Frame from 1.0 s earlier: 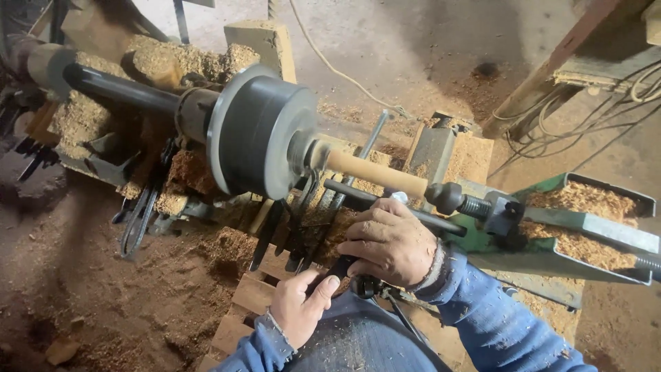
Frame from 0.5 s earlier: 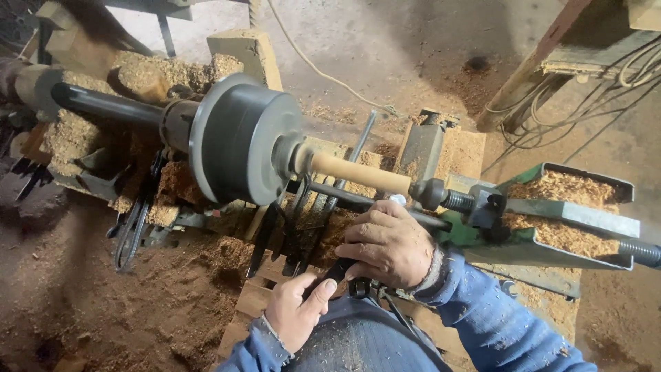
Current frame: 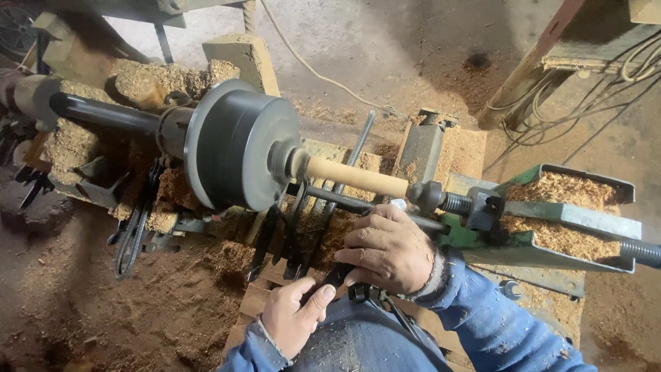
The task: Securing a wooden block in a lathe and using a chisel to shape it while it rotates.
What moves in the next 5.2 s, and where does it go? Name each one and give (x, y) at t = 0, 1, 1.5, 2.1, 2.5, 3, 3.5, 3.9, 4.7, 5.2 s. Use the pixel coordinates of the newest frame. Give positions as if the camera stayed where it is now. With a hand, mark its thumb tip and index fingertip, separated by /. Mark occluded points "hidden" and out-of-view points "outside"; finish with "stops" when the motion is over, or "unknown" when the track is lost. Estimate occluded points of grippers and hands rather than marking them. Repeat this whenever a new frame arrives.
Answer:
black-handled woodturning chisel: (338, 274) (323, 271) (313, 268) (317, 268) (324, 268) (336, 269) (337, 271) (322, 270) (302, 266) (301, 266)
left hand: (332, 286)/(313, 312) (318, 283)/(311, 308) (308, 283)/(304, 285) (312, 281)/(310, 291) (319, 282)/(313, 302) (327, 283)/(325, 301) (328, 284)/(324, 304) (317, 283)/(308, 309) (299, 281)/(295, 307) (299, 280)/(297, 303)
right hand: (347, 279)/(336, 255) (330, 274)/(320, 253) (316, 270)/(308, 252) (321, 270)/(312, 250) (328, 272)/(319, 252) (343, 276)/(332, 251) (344, 278)/(334, 253) (326, 273)/(317, 253) (302, 267)/(294, 250) (299, 267)/(292, 251)

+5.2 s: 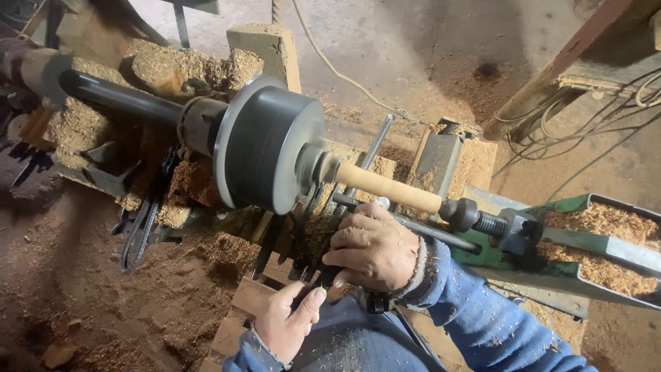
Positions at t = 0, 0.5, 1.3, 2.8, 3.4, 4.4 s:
black-handled woodturning chisel: (327, 275) (337, 277) (348, 280) (365, 284) (368, 286) (357, 282)
left hand: (321, 288)/(315, 311) (328, 290)/(319, 313) (339, 292)/(327, 314) (353, 295)/(347, 311) (355, 298)/(339, 321) (344, 295)/(335, 313)
right hand: (335, 280)/(323, 260) (346, 282)/(333, 262) (361, 286)/(348, 263) (380, 294)/(371, 267) (385, 295)/(374, 267) (372, 290)/(361, 263)

